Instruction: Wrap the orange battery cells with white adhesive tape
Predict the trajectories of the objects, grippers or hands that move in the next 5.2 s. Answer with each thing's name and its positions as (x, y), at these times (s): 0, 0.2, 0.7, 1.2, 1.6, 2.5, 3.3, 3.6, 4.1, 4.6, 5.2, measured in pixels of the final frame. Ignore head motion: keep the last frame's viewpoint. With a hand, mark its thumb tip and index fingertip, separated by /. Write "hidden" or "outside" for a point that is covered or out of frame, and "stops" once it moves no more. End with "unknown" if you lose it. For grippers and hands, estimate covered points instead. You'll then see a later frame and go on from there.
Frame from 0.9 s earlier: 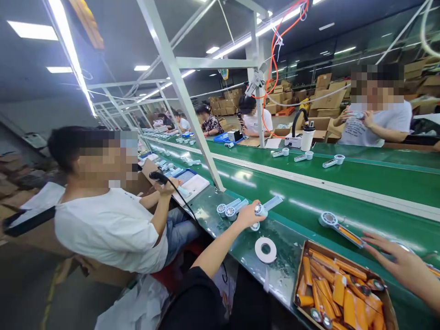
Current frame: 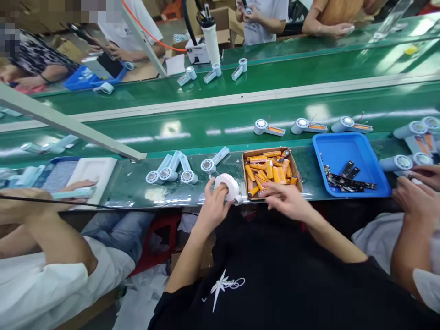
white adhesive tape roll: (226, 187) (222, 184) (225, 190) (237, 189) (249, 191) (221, 190) (223, 185) (223, 185) (223, 185) (225, 185) (220, 188)
light blue handheld fan housing: (214, 160) (214, 160) (214, 160) (214, 160) (214, 160) (214, 160) (239, 138) (237, 136) (240, 135) (247, 140) (247, 140)
orange battery cell: hidden hidden (268, 171) (274, 182) (276, 189) (310, 150) (274, 128) (245, 132) (247, 136) (255, 142) (255, 142)
left hand: (229, 198)/(229, 191) (221, 196)/(225, 191) (227, 201)/(230, 196) (234, 201)/(241, 195) (240, 200)/(255, 195) (228, 198)/(226, 190) (235, 143)/(237, 142) (238, 135)/(238, 136) (240, 132)/(240, 130) (232, 198)/(230, 189) (224, 197)/(228, 189)
right hand: (265, 199)/(259, 192) (244, 228)/(249, 234) (270, 189)/(267, 190) (275, 175)/(267, 174) (271, 179)/(262, 175) (308, 149)/(325, 138) (270, 132)/(274, 119) (244, 137)/(242, 132) (247, 143)/(242, 138) (274, 190)/(270, 179) (260, 191)/(260, 188)

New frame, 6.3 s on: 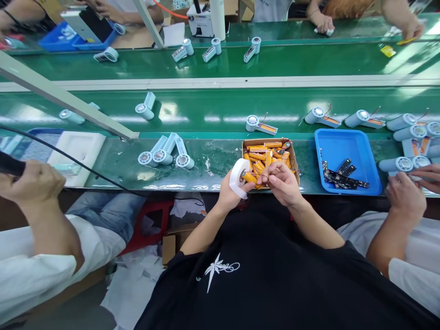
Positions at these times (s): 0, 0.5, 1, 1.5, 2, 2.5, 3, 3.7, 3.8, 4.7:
white adhesive tape roll: (239, 177) (234, 177) (240, 182) (242, 184) (247, 189) (251, 191) (252, 190) (217, 166) (224, 170) (228, 172)
orange battery cell: (252, 178) (252, 181) (257, 183) (259, 190) (283, 174) (272, 182) (269, 191) (325, 148) (312, 159) (263, 97)
left hand: (256, 184)/(249, 170) (254, 186)/(243, 172) (255, 190)/(247, 177) (256, 194)/(248, 182) (243, 199)/(251, 198) (244, 197)/(251, 195) (246, 195)/(250, 195) (221, 180)/(227, 173) (216, 173)/(217, 167) unknown
right hand: (269, 179)/(271, 172) (249, 193)/(247, 176) (257, 184)/(258, 184) (250, 202)/(244, 185) (274, 185)/(271, 176) (267, 191)/(265, 180) (266, 192)/(261, 178) (323, 151)/(342, 138) (308, 162)/(323, 148) (252, 112)/(255, 104)

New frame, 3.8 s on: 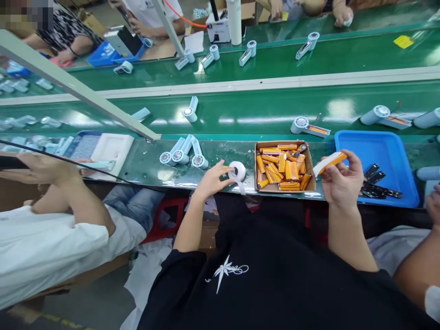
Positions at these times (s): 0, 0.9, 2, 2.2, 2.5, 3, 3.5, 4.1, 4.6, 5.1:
white adhesive tape roll: (236, 171) (241, 173) (241, 173) (241, 173) (241, 173) (233, 174) (227, 174) (248, 176) stops
light blue handheld fan housing: (309, 127) (309, 127) (309, 127) (335, 118) (373, 108) stops
light blue handheld fan housing: (197, 155) hidden (266, 110) (276, 110) (288, 114) stops
orange battery cell: (331, 163) (283, 95) (273, 102) (280, 100) (289, 104) stops
right hand: (326, 167)/(344, 152) (267, 114)/(270, 106) (303, 124)/(308, 105) (323, 127)/(325, 115) (311, 137)/(311, 124) (283, 193)/(276, 181) (266, 181)/(269, 175) (271, 174)/(271, 172) (272, 173)/(272, 174) (276, 174)/(276, 171)

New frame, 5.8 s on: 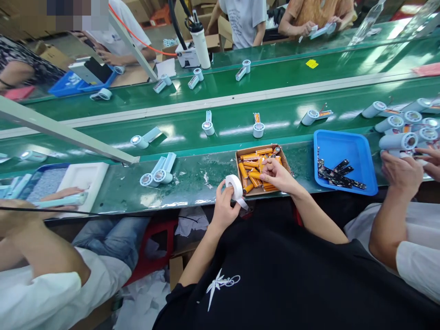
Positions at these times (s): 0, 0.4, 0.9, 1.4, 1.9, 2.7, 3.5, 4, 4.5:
white adhesive tape roll: (234, 188) (236, 190) (226, 190) (235, 194) (241, 196) (226, 180) (216, 177) (216, 177) hidden
light blue handheld fan housing: (208, 125) (208, 125) (208, 125) (208, 125) (208, 125) (208, 125) (241, 117) (245, 123) (248, 123)
orange battery cell: (256, 175) (259, 187) (246, 195) (253, 194) (253, 188) (308, 130) (317, 146) (250, 117) (249, 125)
left hand: (240, 197)/(239, 190) (252, 200)/(244, 186) (237, 195)/(233, 186) (248, 204)/(244, 192) (236, 200)/(244, 199) (230, 194)/(237, 185) (240, 129)/(238, 126) (241, 124)/(242, 124) (246, 120)/(247, 121)
right hand: (260, 173)/(264, 166) (270, 177)/(270, 171) (272, 189)/(268, 183) (252, 200)/(247, 189) (255, 198)/(250, 183) (295, 143)/(314, 120) (304, 161)/(311, 146) (247, 123)/(248, 117) (249, 130)/(247, 125)

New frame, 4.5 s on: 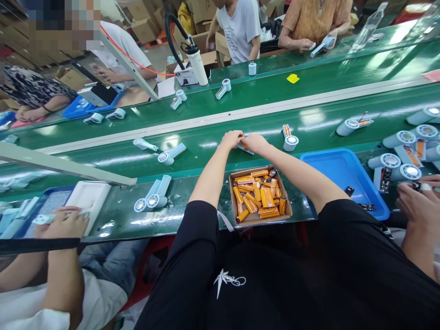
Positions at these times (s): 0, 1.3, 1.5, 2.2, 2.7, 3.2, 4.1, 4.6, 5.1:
white adhesive tape roll: hidden (208, 203) (206, 202) (206, 211) (219, 219) (229, 218) (230, 221) (236, 224) (248, 234)
light blue handheld fan housing: (242, 145) (252, 160) stops
orange battery cell: (245, 146) (260, 163) stops
orange battery cell: hidden hidden hidden hidden (249, 214) (242, 219) (251, 217) (249, 216) (312, 167)
left hand: (242, 139)/(243, 139) (209, 208)/(210, 202) (210, 215)/(210, 209) (205, 224)/(211, 216) (223, 232)/(224, 225) (239, 230)/(236, 213) (225, 228)/(236, 225) (231, 227)/(241, 224) (241, 238)/(251, 233)
right hand: (245, 149)/(244, 143) (290, 201)/(285, 201) (276, 206)/(273, 203) (242, 219)/(238, 218) (249, 203)/(246, 201) (241, 223)/(242, 204) (251, 218)/(249, 208) (243, 220)/(239, 204) (304, 170)/(315, 160)

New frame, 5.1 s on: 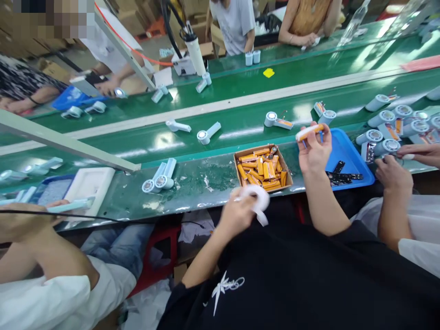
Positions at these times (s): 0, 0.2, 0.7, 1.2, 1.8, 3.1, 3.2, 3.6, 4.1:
white adhesive tape roll: (255, 198) (212, 173) hidden hidden (213, 173) stops
light blue handheld fan housing: (277, 121) (277, 121) (285, 117) (285, 119) (287, 118) (302, 115) stops
light blue handheld fan housing: (208, 133) (208, 133) (208, 133) (208, 133) (208, 133) (210, 114) (209, 116) (222, 111) (237, 103)
orange battery cell: (284, 124) (284, 124) (292, 119) (291, 120) hidden (311, 119) stops
orange battery cell: (310, 132) (304, 160) (295, 171) (300, 169) (300, 170) (237, 124) (238, 126) hidden hidden
left hand: (248, 203)/(257, 197) (218, 181)/(216, 173) (289, 115)/(290, 112) (290, 113)/(287, 114) (304, 120)/(297, 121) (228, 129)/(230, 130) (230, 129)/(231, 131) (232, 124)/(232, 125) (232, 123)/(235, 123)
right hand: (304, 135)/(313, 127) (306, 160)/(312, 151) (297, 173)/(297, 165) (304, 169)/(302, 162) (304, 171)/(303, 164) (236, 127)/(234, 123) (236, 130)/(233, 126) (237, 136)/(236, 132) (240, 135)/(238, 134)

